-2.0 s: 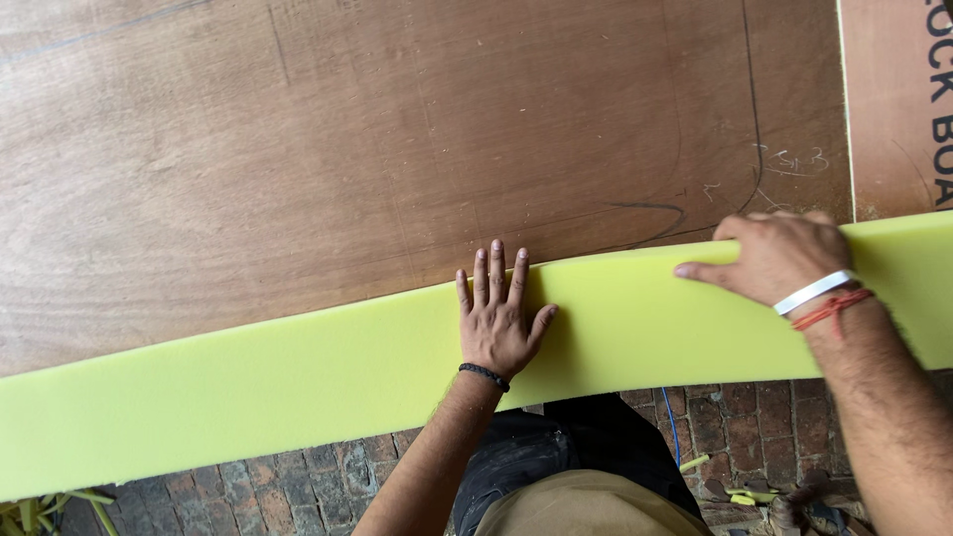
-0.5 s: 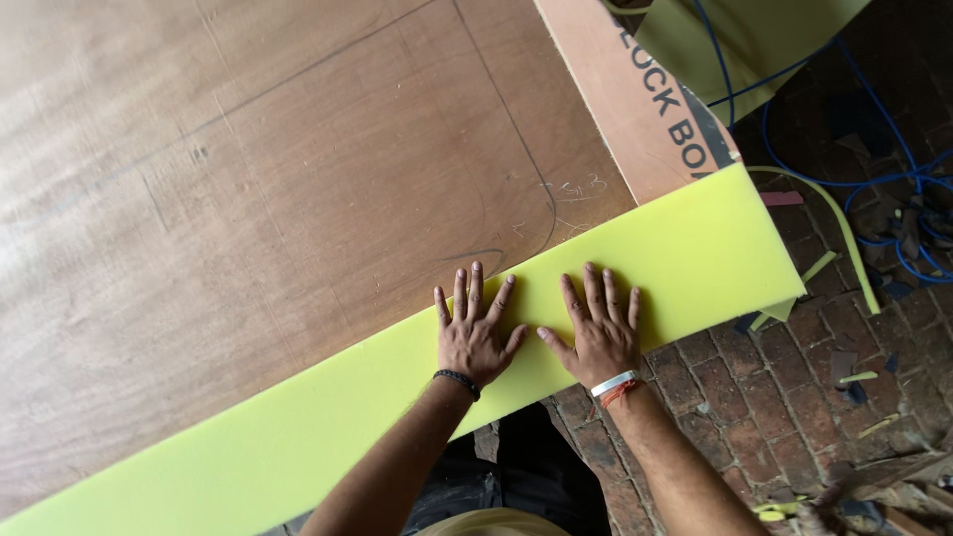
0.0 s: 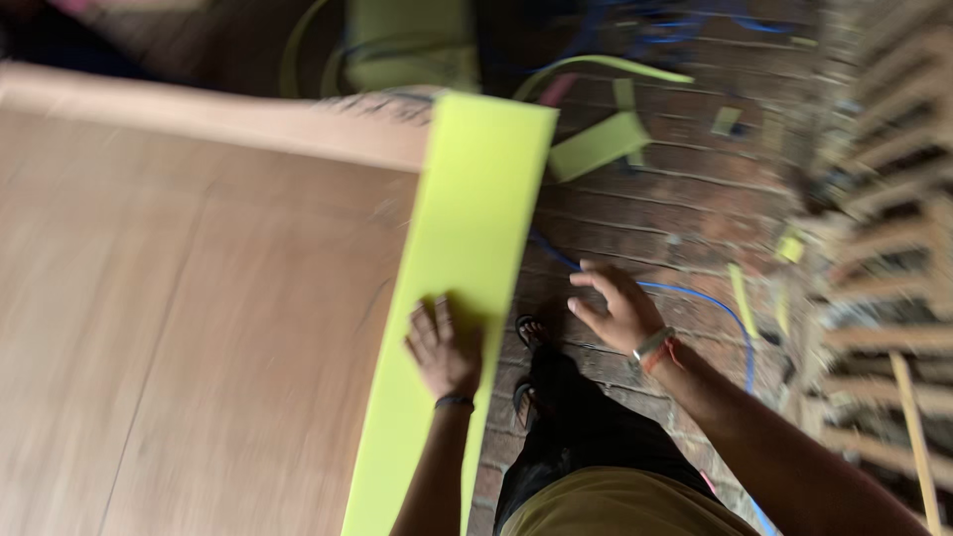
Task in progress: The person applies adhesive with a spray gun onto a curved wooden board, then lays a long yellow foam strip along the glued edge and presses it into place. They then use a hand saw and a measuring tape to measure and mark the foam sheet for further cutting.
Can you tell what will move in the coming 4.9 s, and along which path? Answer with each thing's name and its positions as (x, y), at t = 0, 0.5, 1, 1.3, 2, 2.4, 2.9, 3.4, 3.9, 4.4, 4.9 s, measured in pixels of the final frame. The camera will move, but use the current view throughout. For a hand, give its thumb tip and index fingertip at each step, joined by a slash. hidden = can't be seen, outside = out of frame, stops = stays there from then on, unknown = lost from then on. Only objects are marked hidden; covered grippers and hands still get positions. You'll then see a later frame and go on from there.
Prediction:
long wooden straightedge: hidden hidden hidden outside outside outside outside outside outside (402, 325) (312, 257)
metal saw blade: hidden hidden hidden outside outside outside outside outside outside (567, 311) (437, 239)
left hand: (479, 324)/(435, 296) (657, 414)/(652, 371) outside outside outside outside outside outside outside (409, 299)/(333, 332) (319, 237)/(264, 247)
right hand: (575, 304)/(579, 280) outside outside outside outside outside outside outside outside (616, 377)/(619, 351) (485, 274)/(487, 254)

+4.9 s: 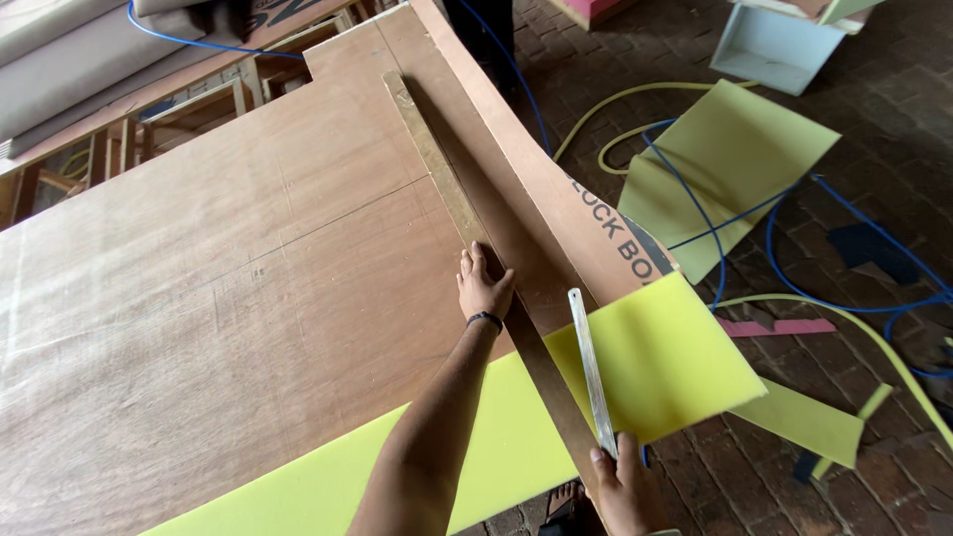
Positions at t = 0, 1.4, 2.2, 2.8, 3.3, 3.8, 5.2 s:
long wooden straightedge: (491, 275) (483, 290) (530, 373) (529, 374) (527, 375) (525, 373) (457, 376)
metal saw blade: (593, 372) (577, 392) (584, 383) (552, 354) (580, 425) outside outside
rectangular yellow foam offcut: hidden hidden hidden hidden (646, 363) (646, 363) (812, 422)
left hand: (512, 272)/(472, 239) (504, 278)/(466, 244) (541, 402)/(503, 317) (543, 403)/(507, 316) (541, 399)/(503, 316) (536, 397)/(504, 319) (488, 436)/(481, 429)
right hand: (599, 451)/(619, 434) (580, 440)/(601, 423) (604, 459)/(615, 452) (581, 441)/(584, 402) (595, 463)/(587, 422) outside (877, 446)/(884, 435)

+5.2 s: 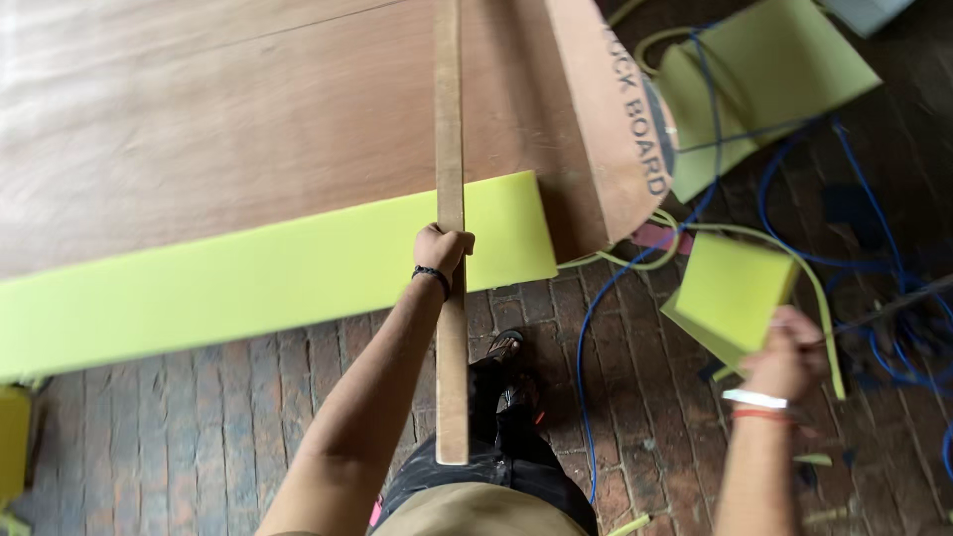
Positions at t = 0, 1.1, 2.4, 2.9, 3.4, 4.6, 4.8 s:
long wooden straightedge: (450, 201) outside outside outside outside outside outside
metal saw blade: (886, 310) outside outside outside outside outside outside
left hand: (466, 246)/(461, 241) outside outside outside outside outside outside
right hand: (774, 313)/(783, 307) (37, 405)/(45, 413) outside outside outside outside outside

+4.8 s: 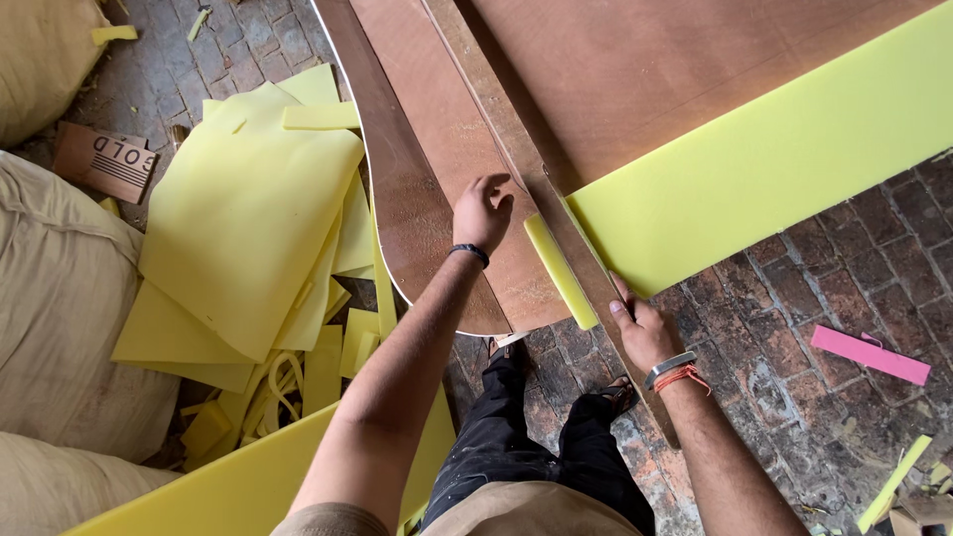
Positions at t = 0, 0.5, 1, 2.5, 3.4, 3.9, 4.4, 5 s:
long wooden straightedge: (533, 176) (511, 134) (525, 164) (542, 191) (661, 159) (705, 200) stops
metal saw blade: (596, 253) (581, 245) (619, 256) (648, 449) (793, 204) (692, 156) (699, 249) (816, 265)
short narrow yellow foam offcut: hidden hidden hidden (559, 278) (536, 260) (528, 325) (564, 368) (408, 359)
left hand: (509, 200)/(507, 177) (533, 169)/(507, 118) (533, 181)/(518, 140) (540, 184)/(508, 121) (522, 266)/(518, 262) (486, 317)/(480, 310) (560, 358)/(561, 348) (471, 372)/(464, 373)
right hand: (617, 304)/(617, 277) (609, 294)/(611, 266) (656, 337)/(654, 331) (705, 532)/(698, 485) (766, 282)/(765, 288) (707, 262)/(707, 263) (707, 350)/(706, 339) (742, 359)/(744, 386)

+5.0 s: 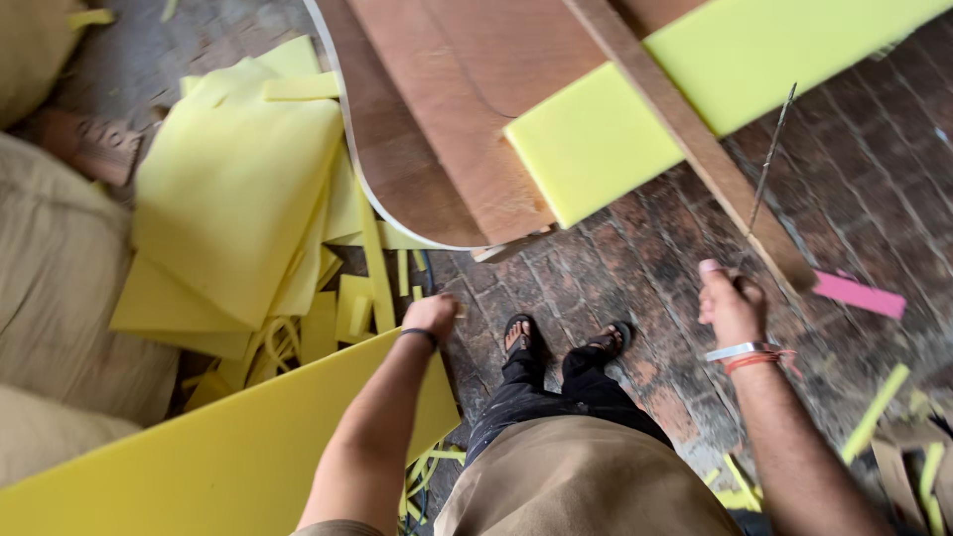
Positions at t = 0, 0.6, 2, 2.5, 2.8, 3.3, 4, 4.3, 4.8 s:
long wooden straightedge: (643, 74) (622, 14) outside outside stops
metal saw blade: (771, 161) (729, 85) outside outside outside outside outside outside outside
short narrow yellow foam offcut: (351, 282) (280, 283) stops
left hand: (456, 308)/(450, 311) (357, 304)/(351, 293) outside outside outside outside outside outside outside
right hand: (709, 263)/(711, 288) (721, 170)/(722, 181) outside outside outside outside outside outside outside

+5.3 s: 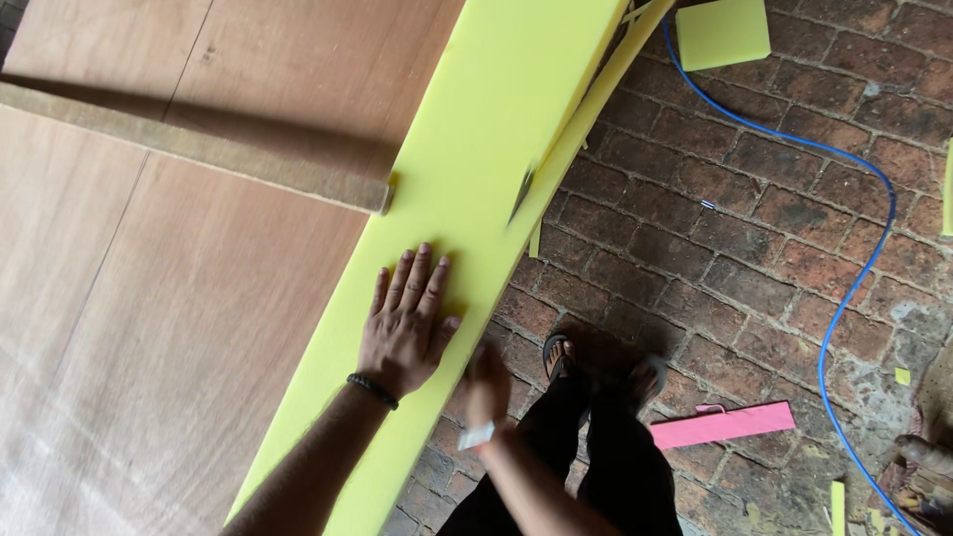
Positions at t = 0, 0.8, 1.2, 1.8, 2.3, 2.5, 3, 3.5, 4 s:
metal saw blade: (515, 211) (421, 385) (385, 457) outside outside outside outside outside outside
long thin yellow foam trimming: (588, 107) (588, 107) (588, 107) (588, 107) (588, 107) (588, 107) outside outside outside
left hand: (457, 315)/(441, 255) (379, 473)/(360, 418) outside/(318, 514) outside outside outside outside outside outside
right hand: (469, 312)/(470, 303) (393, 479)/(380, 476) outside outside outside outside outside outside outside

